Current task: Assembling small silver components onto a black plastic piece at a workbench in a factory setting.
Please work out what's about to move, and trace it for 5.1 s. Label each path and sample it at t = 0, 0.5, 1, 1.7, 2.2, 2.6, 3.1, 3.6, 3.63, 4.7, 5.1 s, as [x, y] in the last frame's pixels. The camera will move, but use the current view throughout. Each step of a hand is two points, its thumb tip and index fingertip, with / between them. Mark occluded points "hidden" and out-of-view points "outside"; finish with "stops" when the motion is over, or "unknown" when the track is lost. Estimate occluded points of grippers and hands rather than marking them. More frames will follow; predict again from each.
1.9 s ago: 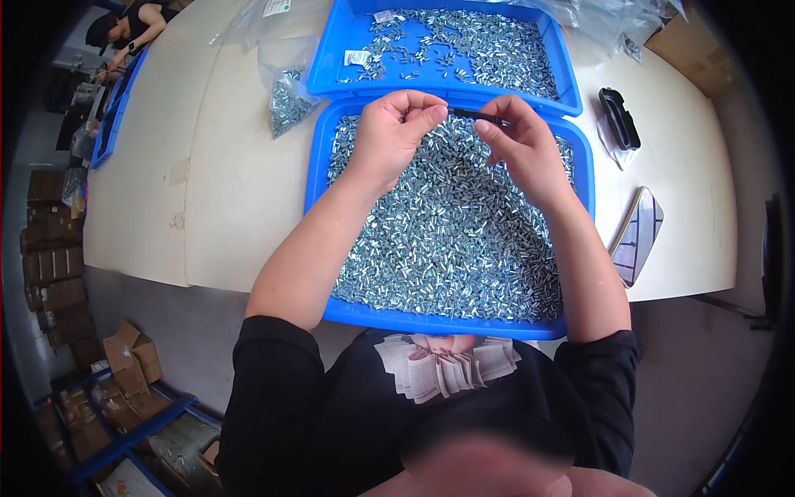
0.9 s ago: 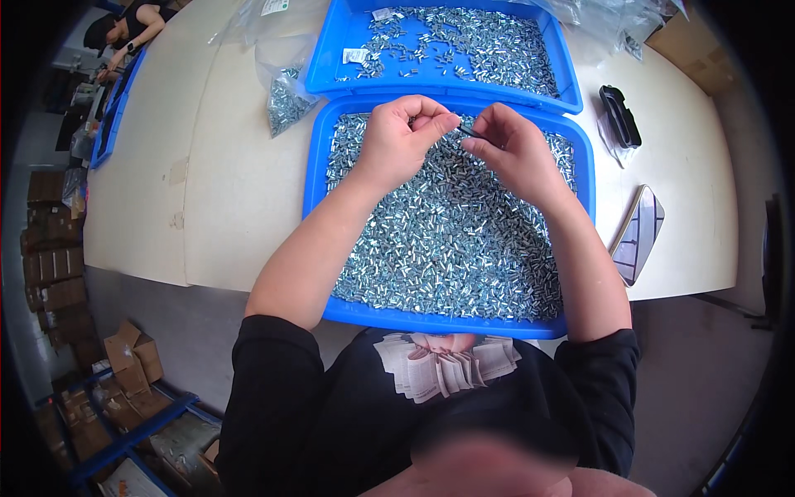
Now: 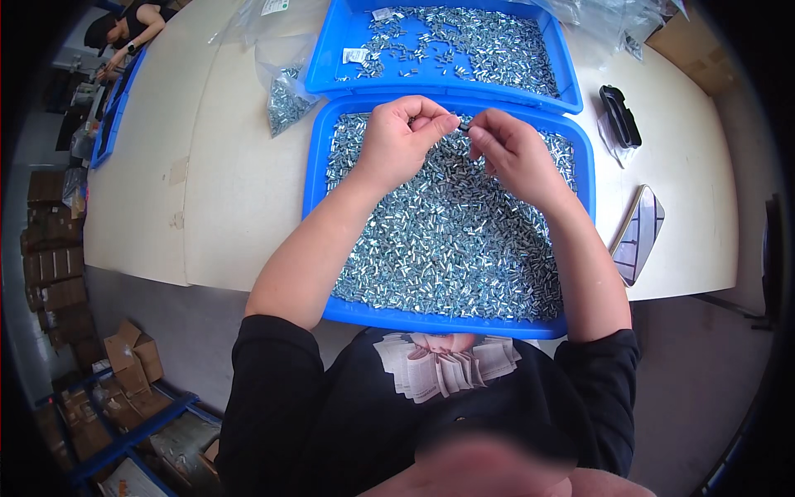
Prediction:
slim black rod tool: [472, 129] [472, 130] [483, 129] stops
left hand: [457, 124]/[449, 124] [457, 127]/[451, 129] [448, 130]/[441, 137] [450, 117]/[443, 133] [441, 107]/[440, 125] [428, 111]/[446, 108] [425, 102]/[441, 114] [446, 146]/[444, 148] [445, 153]/[442, 153] [438, 115]/[450, 119] [443, 119]/[449, 114]

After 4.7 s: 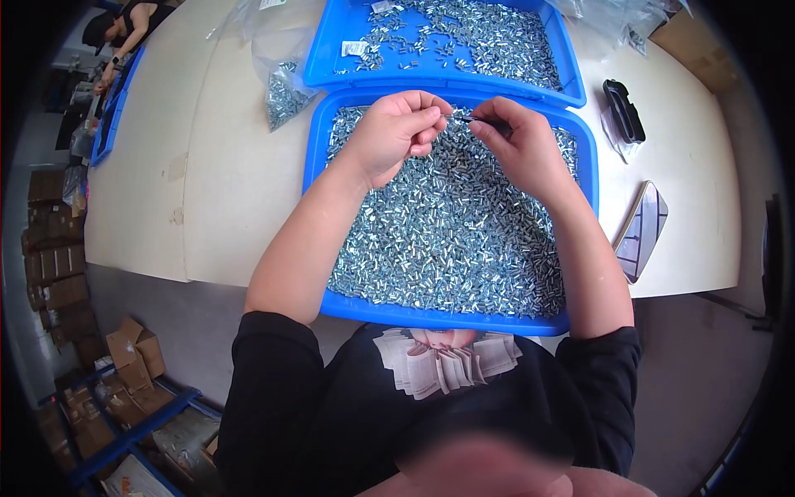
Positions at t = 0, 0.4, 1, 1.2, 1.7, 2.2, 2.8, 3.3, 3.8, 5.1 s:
small silver component: [445, 116] [445, 115] [448, 121] [449, 120] [452, 120] [456, 120] [457, 120] [459, 121] stops
left hand: [438, 108]/[450, 112] [443, 112]/[450, 107] [446, 114]/[449, 111] [449, 118]/[448, 109] [448, 127]/[442, 130] [454, 120]/[448, 129] [452, 121]/[447, 127] [456, 126]/[451, 126] [455, 134]/[452, 127] [456, 121]/[449, 128]

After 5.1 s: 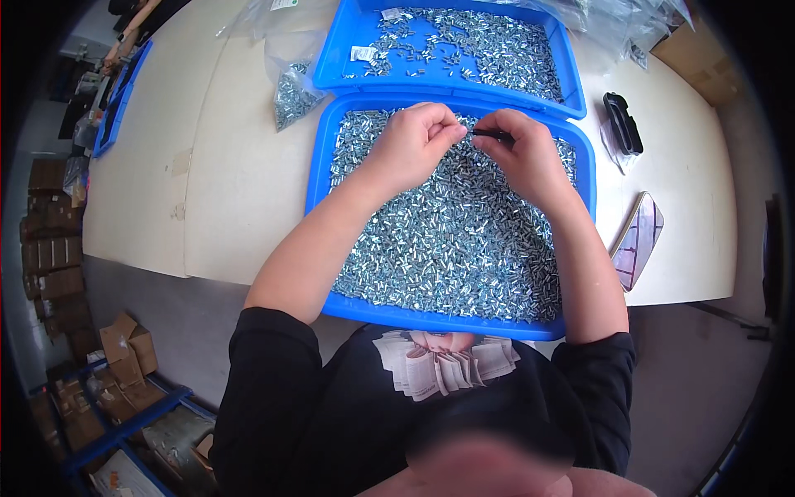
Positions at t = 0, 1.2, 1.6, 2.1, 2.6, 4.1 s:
slim black rod tool: [492, 133] [491, 137] [493, 138] [494, 139] [491, 114] hidden
left hand: [460, 128]/[452, 134] [459, 140]/[455, 131] [460, 138]/[454, 133] [469, 135]/[460, 148] [461, 132]/[454, 123] [426, 118]/[442, 108]
right hand: [479, 143]/[484, 131] [477, 146]/[481, 136] [480, 149]/[484, 134] [488, 147]/[493, 137] [495, 113]/[493, 107] unknown

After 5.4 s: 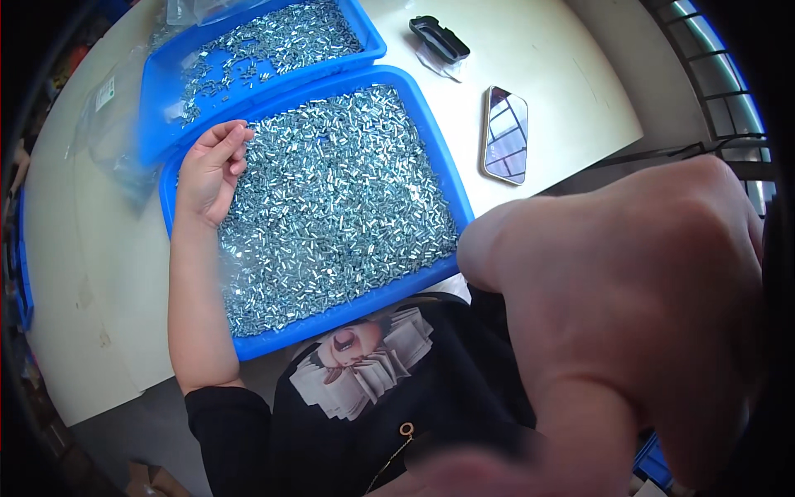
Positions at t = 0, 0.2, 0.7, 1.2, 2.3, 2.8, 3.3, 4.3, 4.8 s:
slim black rod tool: hidden [716, 291] [272, 97] [256, 98] [223, 117] [236, 117] [237, 126] [247, 103] [244, 103]
left hand: [237, 129]/[243, 123] [226, 138]/[233, 127] [243, 126]/[247, 124] [213, 125]/[226, 125] [197, 125]/[202, 130] [208, 129]/[213, 133] [204, 127]/[212, 143] [220, 126]/[235, 126] [205, 124]/[224, 126]

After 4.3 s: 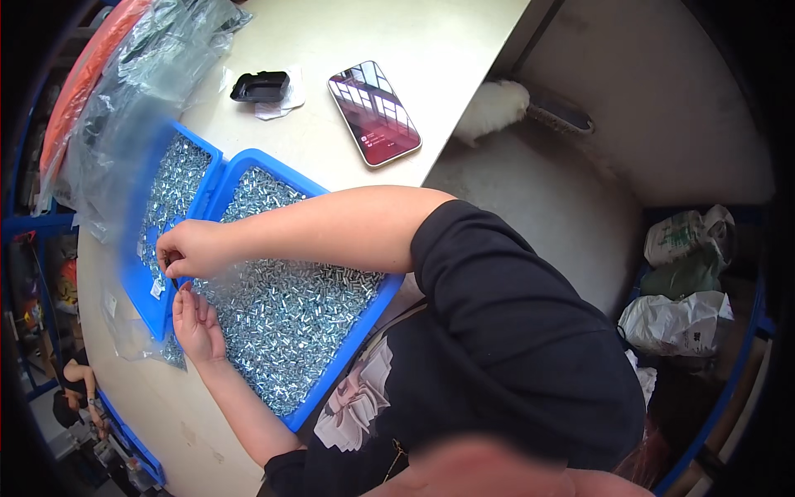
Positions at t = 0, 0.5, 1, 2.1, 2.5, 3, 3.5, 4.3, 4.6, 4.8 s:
slim black rod tool: [174, 276] [172, 278] [180, 278] [184, 289] [182, 292] [178, 293] [173, 295] hidden hidden hidden
left hand: [179, 292]/[188, 283] [170, 298]/[182, 289] [177, 300]/[180, 289] [167, 308]/[173, 301] [164, 307]/[170, 300] [175, 290]/[183, 285] [161, 303]/[167, 292] [174, 295]/[180, 293] [173, 298]/[172, 292] [179, 292]/[177, 283]
right hand: [172, 278]/[171, 271] [172, 275]/[170, 270] [175, 276]/[188, 268] [570, 127]/[580, 138] [528, 193]/[531, 202] [186, 264]/[182, 250] [192, 294]/[189, 287] [191, 293]/[188, 281] [197, 294]/[199, 283] [199, 292]/[199, 281]

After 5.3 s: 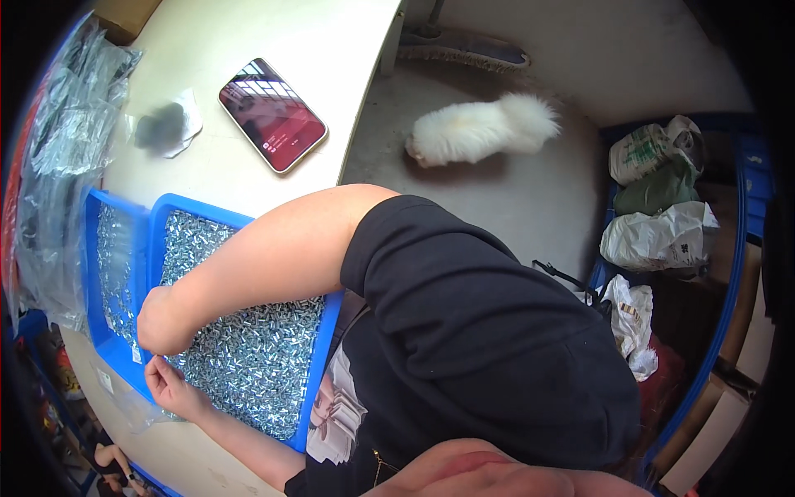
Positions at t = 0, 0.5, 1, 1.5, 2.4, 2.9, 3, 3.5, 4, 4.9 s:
slim black rod tool: hidden hidden [164, 326] hidden hidden hidden hidden [142, 354] [141, 338] [141, 310]
left hand: [155, 359]/[159, 357] [157, 352]/[164, 345] [161, 344]/[169, 336] [165, 347]/[164, 345] [149, 359]/[165, 365] [150, 363]/[157, 358] [149, 360]/[159, 357] [154, 360]/[157, 348] [163, 344]/[157, 340] [156, 346]/[154, 326]
right hand: [171, 344]/[171, 341] [171, 339]/[162, 334] [170, 331]/[162, 324] [175, 335]/[170, 327] [156, 352]/[154, 349] [149, 347]/[145, 339] [139, 358]/[136, 347] [137, 349]/[135, 340] [142, 332]/[147, 319] [140, 310]/[142, 302]

